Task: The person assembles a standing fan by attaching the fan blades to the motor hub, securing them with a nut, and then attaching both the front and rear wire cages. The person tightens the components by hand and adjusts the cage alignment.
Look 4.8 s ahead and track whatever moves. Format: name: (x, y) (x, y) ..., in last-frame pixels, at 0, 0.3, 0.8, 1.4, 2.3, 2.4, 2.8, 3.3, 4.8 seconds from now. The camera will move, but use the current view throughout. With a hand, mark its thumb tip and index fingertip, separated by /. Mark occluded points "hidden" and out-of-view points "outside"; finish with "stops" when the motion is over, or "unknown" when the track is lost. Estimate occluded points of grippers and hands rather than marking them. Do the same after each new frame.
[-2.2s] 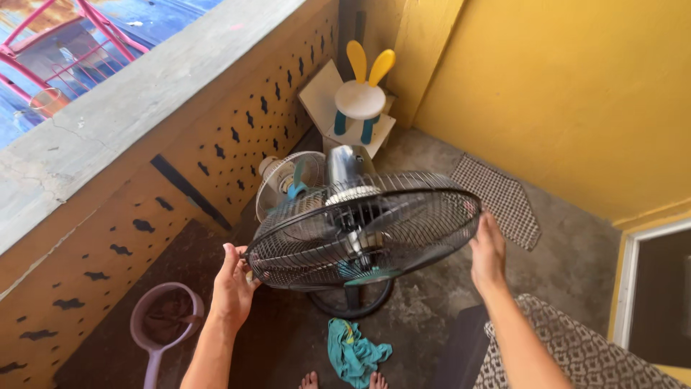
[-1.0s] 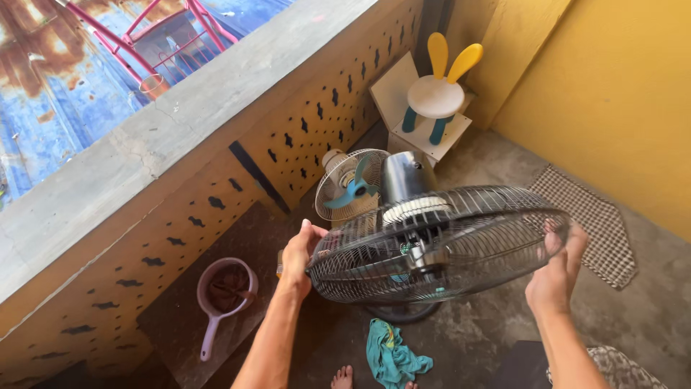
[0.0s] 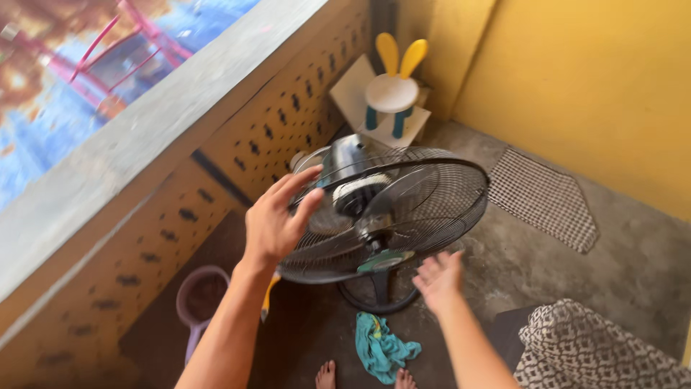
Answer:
black standing fan with wire cage: (376, 221) (374, 226) (368, 243) (378, 237) (399, 227) (406, 225) (410, 206) (408, 212) (418, 201)
left hand: (321, 193)/(318, 170) (311, 189)/(314, 163) (313, 272)/(334, 267) (310, 271)/(335, 255) (303, 267)/(340, 257) (306, 265)/(341, 257) (317, 249)/(349, 249) (309, 259)/(342, 255) (307, 265)/(344, 251)
right hand: (463, 250)/(442, 250) (424, 264)/(404, 252) (433, 282)/(413, 267) (427, 277)/(419, 268) (432, 285)/(422, 282) (431, 284)/(421, 280) (425, 250)/(417, 246) (428, 289)/(420, 283) (428, 285)/(428, 276)

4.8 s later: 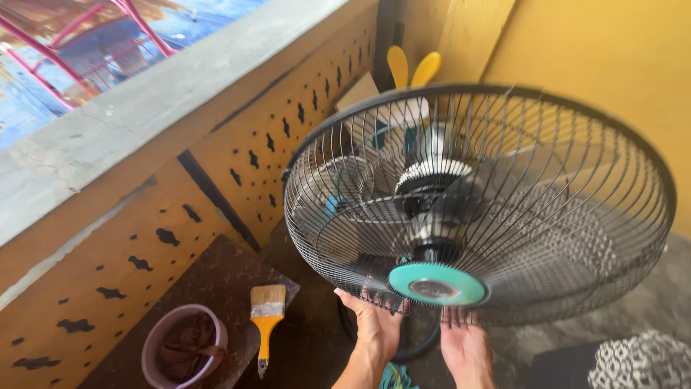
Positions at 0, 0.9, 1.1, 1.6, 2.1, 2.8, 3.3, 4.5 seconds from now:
black standing fan with wire cage: (459, 211) (441, 198) (411, 198) (410, 202) (417, 210) (409, 201) (414, 208) (410, 193)
left hand: (336, 292)/(376, 274) (328, 296)/(363, 264) (330, 289)/(369, 259) (347, 293)/(380, 253) (349, 287)/(374, 256) (334, 281)/(360, 248) (347, 290)/(373, 252) (328, 298)/(368, 270)
right hand: (473, 313)/(471, 302) (475, 303)/(466, 292) (484, 294)/(474, 289) (491, 304)/(479, 288) (476, 313)/(470, 305) (476, 300)/(466, 289) (485, 294)/(470, 282) (468, 287)/(453, 278)

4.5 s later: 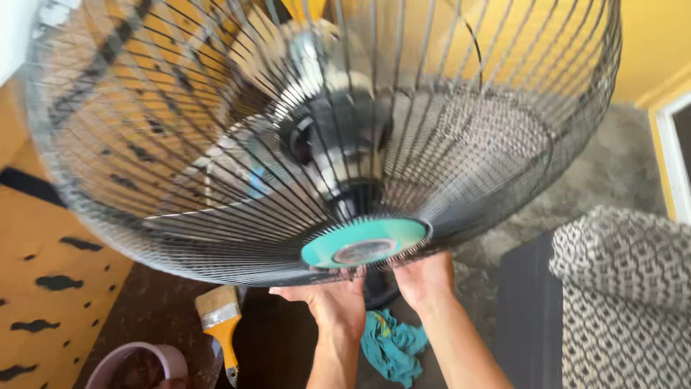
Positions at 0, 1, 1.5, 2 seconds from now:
black standing fan with wire cage: (337, 146) (364, 159) (361, 144) (353, 190)
left hand: (274, 293)/(318, 244) (270, 299)/(314, 251) (268, 293)/(310, 245) (266, 282)/(298, 273)
right hand: (427, 229)/(409, 224) (434, 254)/(418, 249) (433, 240)/(425, 235) (465, 250)/(437, 253)

